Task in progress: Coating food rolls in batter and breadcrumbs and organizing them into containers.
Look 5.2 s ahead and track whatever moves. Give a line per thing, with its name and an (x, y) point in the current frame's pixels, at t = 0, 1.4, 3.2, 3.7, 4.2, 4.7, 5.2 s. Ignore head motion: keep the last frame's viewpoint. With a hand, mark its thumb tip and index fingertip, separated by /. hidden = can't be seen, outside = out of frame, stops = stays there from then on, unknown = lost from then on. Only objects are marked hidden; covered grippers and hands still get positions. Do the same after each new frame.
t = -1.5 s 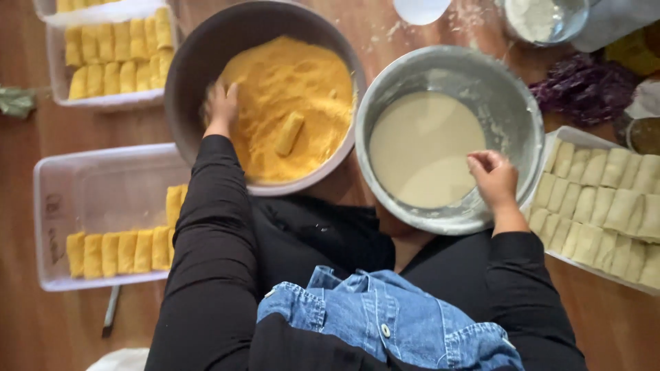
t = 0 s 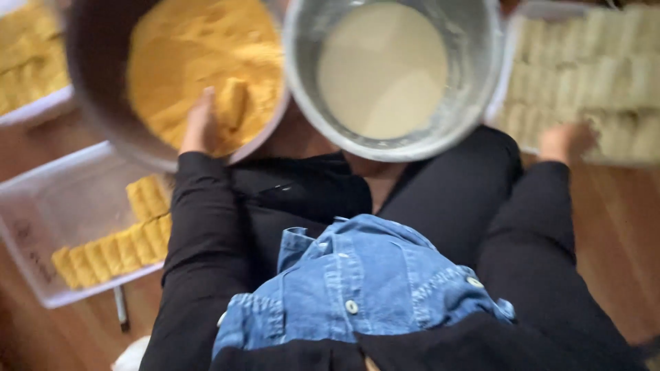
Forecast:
food roll: (234, 103) (244, 88) (124, 212) stops
food roll: hidden (378, 58) (258, 86) (244, 85) (240, 94) (239, 86) (234, 90)
food roll: hidden hidden hidden hidden (537, 102) (412, 64) (411, 68)
left hand: (206, 89)/(209, 91) (247, 105)/(234, 81) (250, 110)/(247, 100) (210, 83)/(227, 78) (235, 86)/(218, 80) (261, 102)/(247, 92) (253, 97)/(239, 83)
right hand: (570, 125)/(582, 120) (376, 46)/(375, 40) (563, 53)/(565, 47) (513, 117)/(516, 116) (546, 87)/(550, 84) (408, 66)/(410, 54) (383, 53)/(387, 55)

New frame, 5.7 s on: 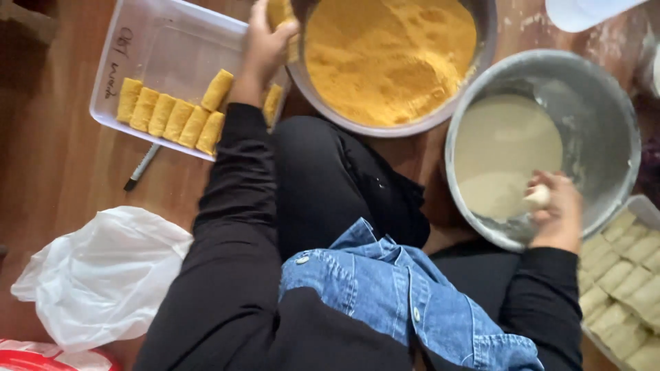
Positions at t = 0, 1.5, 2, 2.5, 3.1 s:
food roll: (282, 23) (248, 76) stops
food roll: (537, 197) (401, 77) (396, 69) (407, 81) (410, 80)
left hand: (288, 25)/outside (370, 16)/(355, 3) (413, 12)/(419, 25) (413, 112)/(423, 76) (412, 58)/(421, 62)
right hand: (543, 177)/(546, 170) (644, 238)/(650, 238) outside outside outside

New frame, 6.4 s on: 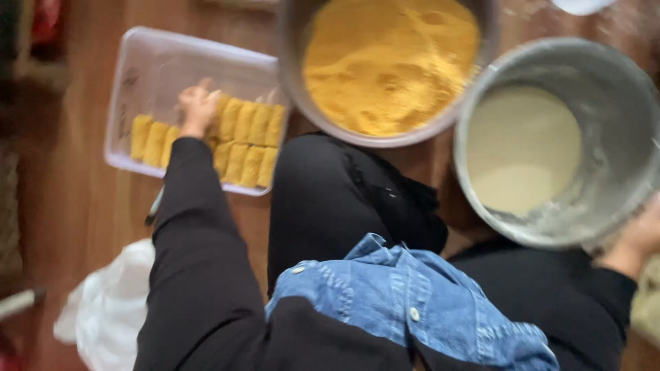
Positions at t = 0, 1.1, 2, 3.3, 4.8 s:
food roll: hidden hidden (521, 146) (436, 105) (418, 100)
left hand: (216, 96)/(209, 84) (357, 46)/(362, 25) (406, 99)/(404, 91) (388, 88)/(373, 84) (413, 107)/(421, 93)
right hand: (655, 199)/(647, 198) (580, 239)/(571, 243) (521, 154)/(527, 142) (449, 106)/(454, 91) (589, 268)/(609, 273)

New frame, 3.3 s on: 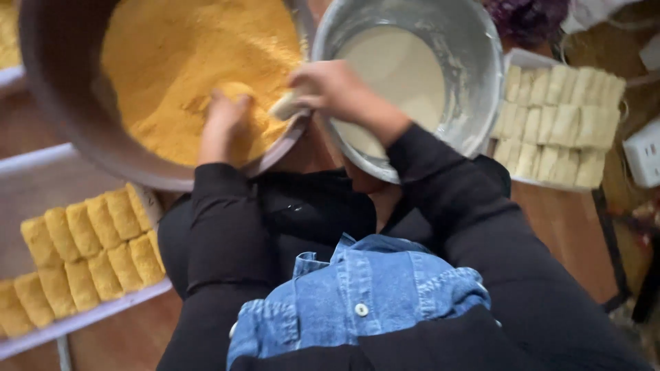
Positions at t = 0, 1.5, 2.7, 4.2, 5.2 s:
food roll: (290, 103) (276, 101) (261, 16) stops
food roll: hidden (510, 141) (428, 92) (264, 100) (273, 113)
left hand: (242, 101)/(228, 102) (273, 112)/(273, 93) (288, 105)/(262, 84) (236, 86)/(235, 77) (270, 129)/(275, 106)
right hand: (300, 100)/(296, 83) (504, 150)/(519, 145) (424, 79)/(415, 77) (519, 119)/(522, 118) (464, 79)/(472, 73)

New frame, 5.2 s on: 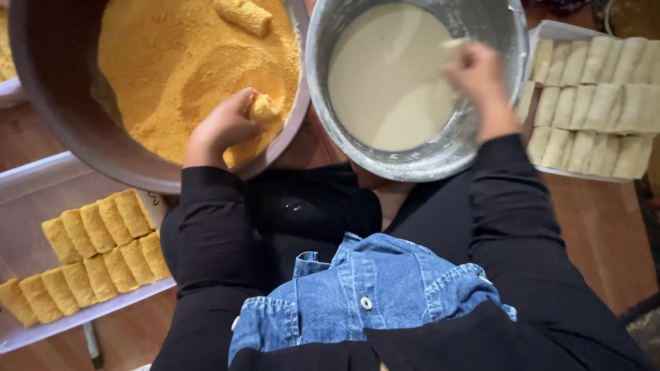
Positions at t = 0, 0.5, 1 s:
food roll: (257, 113) (220, 33) (228, 36)
food roll: (454, 60) (411, 80) (427, 63)
left hand: (255, 130)/(259, 106) (218, 65)/(193, 36) (257, 127)/(228, 106)
right hand: (457, 68)/(465, 62) (408, 72)/(397, 68) (409, 55)/(421, 39)

